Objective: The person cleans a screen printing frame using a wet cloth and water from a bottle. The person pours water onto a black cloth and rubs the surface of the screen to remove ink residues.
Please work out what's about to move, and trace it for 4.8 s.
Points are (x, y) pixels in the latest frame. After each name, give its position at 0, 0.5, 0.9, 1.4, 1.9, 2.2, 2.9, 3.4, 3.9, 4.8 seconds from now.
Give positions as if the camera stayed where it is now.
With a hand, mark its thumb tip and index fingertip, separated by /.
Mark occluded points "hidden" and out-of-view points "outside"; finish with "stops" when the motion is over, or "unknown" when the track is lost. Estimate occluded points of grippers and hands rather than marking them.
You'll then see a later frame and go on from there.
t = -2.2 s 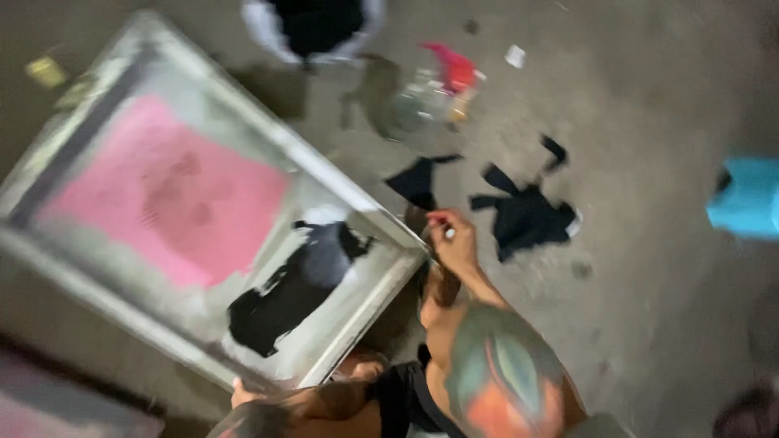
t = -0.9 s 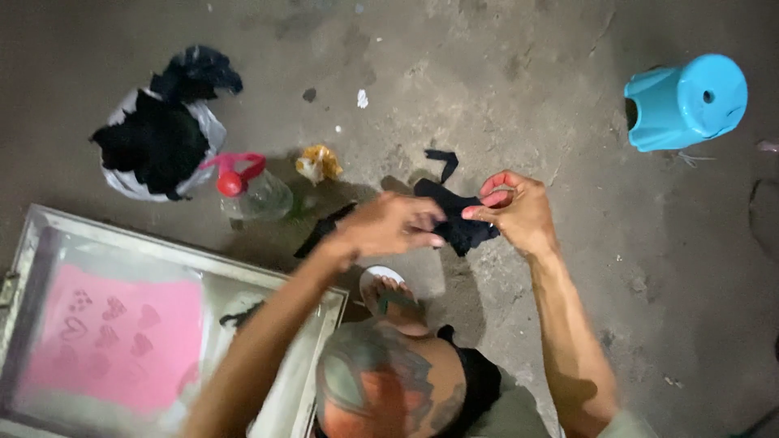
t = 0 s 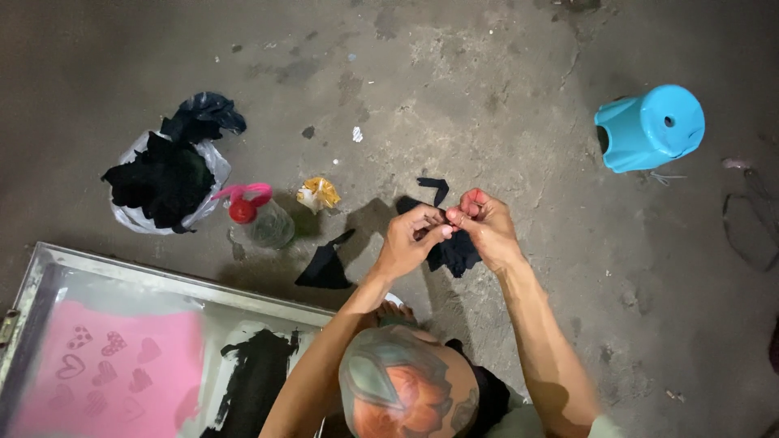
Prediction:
long black cloth strip: (446, 224) (441, 209) (444, 218) (459, 205) (525, 187) (619, 166) (431, 176) (335, 234) (333, 259) (292, 365)
black cloth scrap: hidden hidden hidden (438, 204) (393, 204) (439, 218) (409, 227) stops
left hand: (450, 227)/(447, 221) (438, 208)/(442, 205) (439, 212)/(444, 211) (430, 199)/(435, 202) (365, 174)/(371, 179) (446, 218)/(448, 198) (368, 191)/(358, 218) (161, 404)/(168, 382) outside outside
right hand: (448, 210)/(464, 210) (446, 211)/(448, 207) (453, 214)/(451, 216) (490, 197)/(484, 197) (644, 148)/(648, 139) (683, 92)/(691, 91) (455, 150)/(447, 135) (342, 183)/(325, 147) (388, 156)/(370, 127) (289, 359)/(293, 344)

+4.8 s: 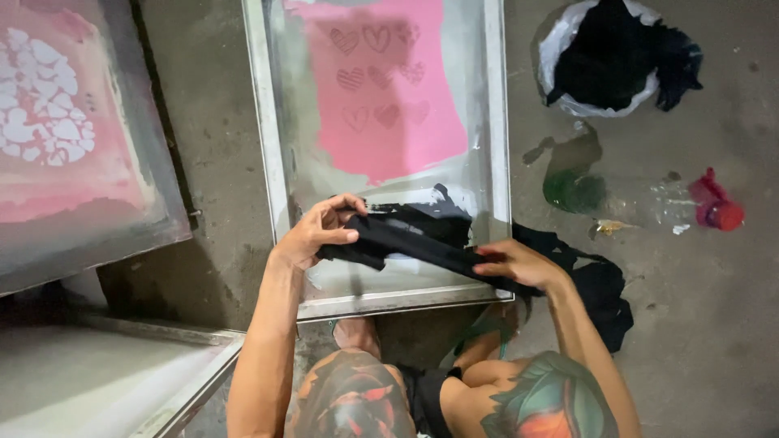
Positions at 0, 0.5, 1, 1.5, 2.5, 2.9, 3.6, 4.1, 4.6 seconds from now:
long black cloth strip: (420, 247) (412, 235) (411, 220) stops
clear plastic bottle with red cap: (639, 203) (639, 203) (639, 203) (627, 176) (462, 243) (567, 261) (540, 276) (452, 270) (531, 269)
left hand: (360, 235)/(363, 211) (354, 239)/(359, 222) (333, 240)/(335, 231) (282, 232)/(264, 225) (276, 224)/(270, 220) stops
right hand: (472, 269)/(474, 259) (477, 230)/(488, 233) (583, 240)/(662, 262) (588, 188)/(678, 159) (429, 248)/(396, 217) (518, 255)/(499, 215) (491, 269)/(480, 220) (405, 251)/(389, 226) (494, 280)/(499, 221)

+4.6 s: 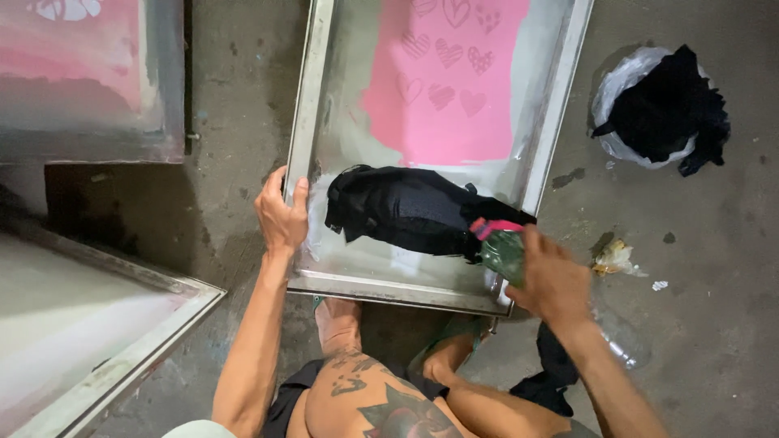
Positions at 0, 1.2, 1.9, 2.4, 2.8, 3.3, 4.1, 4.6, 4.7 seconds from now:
long black cloth strip: (426, 212) (426, 212) (426, 212) (426, 212) (426, 212) (426, 212) (480, 220) (513, 238) (502, 258)
clear plastic bottle with red cap: (557, 290) (644, 201) (759, 277) (771, 311) (738, 282) (673, 241) stops
crumpled white and yellow wad: (616, 258) (616, 258) (626, 274) (616, 205) (620, 187) (607, 178) stops
left hand: (302, 176)/(289, 168) (304, 169)/(296, 163) (636, 270)/(641, 249) (591, 212)/(618, 207) (626, 202)/(635, 200) (529, 170)/(547, 156) (295, 163)/(296, 164) stops
right hand: (508, 291)/(531, 233) (660, 200)/(716, 214) outside outside (732, 258)/outside (562, 281)/(581, 267) (393, 271)/(414, 219) (437, 252)/(479, 216) (422, 276)/(464, 236)

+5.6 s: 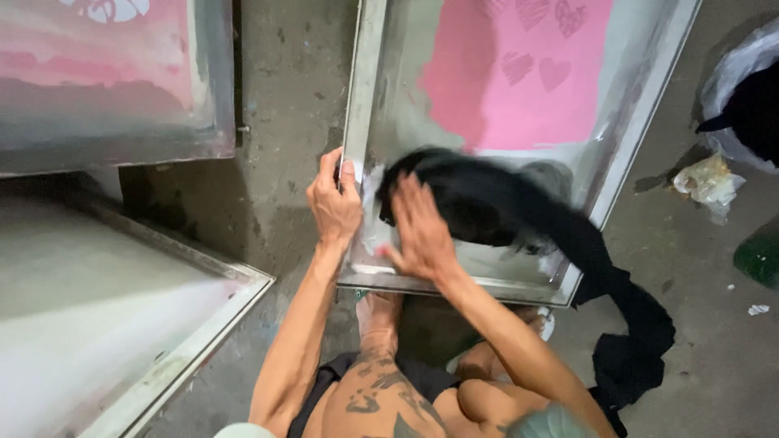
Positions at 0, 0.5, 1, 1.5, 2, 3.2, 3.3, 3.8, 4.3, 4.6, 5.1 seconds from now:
long black cloth strip: (505, 201) (501, 216) (576, 249) (544, 246) (566, 263) (591, 266) (562, 251) (534, 229) (542, 250) (552, 248) (568, 255)
right hand: (378, 255)/(400, 197) (383, 277)/(387, 232) (494, 203)/(490, 190) (411, 249)/(446, 200) (460, 277)/(475, 244) (532, 237)/(529, 213) (491, 246)/(479, 224) (421, 204)/(407, 185) (466, 258)/(452, 247) (434, 261)/(427, 255) (474, 249)/(470, 241)

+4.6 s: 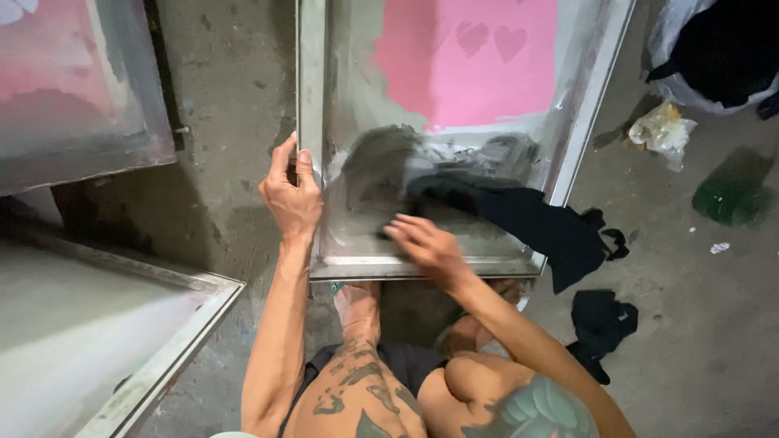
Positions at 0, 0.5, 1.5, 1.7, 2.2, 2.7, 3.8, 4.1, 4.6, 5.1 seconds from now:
long black cloth strip: (517, 213) (534, 218) (550, 220) (560, 220) (561, 229) (558, 253) (537, 230) (523, 226) (499, 216) (485, 214)
right hand: (404, 241)/(395, 235) (443, 223)/(439, 216) (508, 164)/(505, 156) (528, 162)/(523, 149) (504, 175)/(497, 161) (504, 212)/(496, 199) (466, 158)/(462, 151) (441, 180)/(439, 165) (397, 167)/(385, 151) (359, 177)/(347, 169)

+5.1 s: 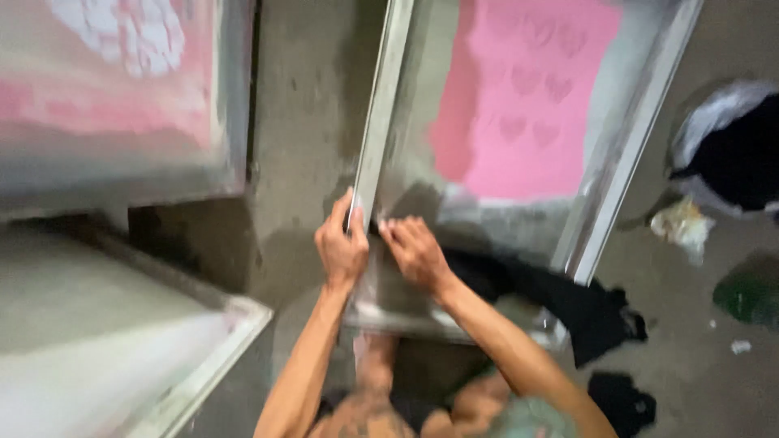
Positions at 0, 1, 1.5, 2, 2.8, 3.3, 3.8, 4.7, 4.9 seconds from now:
long black cloth strip: (517, 280) (557, 319) (578, 303) (559, 294) (556, 295) (573, 285) (628, 319) (620, 315) (620, 315)
left hand: (356, 211)/(353, 197) (355, 212)/(351, 198) (358, 211)/(354, 198) (362, 207)/(358, 195) (363, 208)/(359, 195) (345, 224)/(342, 213) (373, 215)/(356, 189) (591, 403)/(591, 393) outside/(692, 385)
right hand: (403, 229)/(393, 220) (576, 344)/(566, 327) (487, 263)/(487, 261) (468, 276)/(458, 269) (454, 280)/(445, 272) (575, 236)/(591, 223) (699, 303)/(724, 298) (588, 353)/(590, 356) (666, 405)/(678, 412)

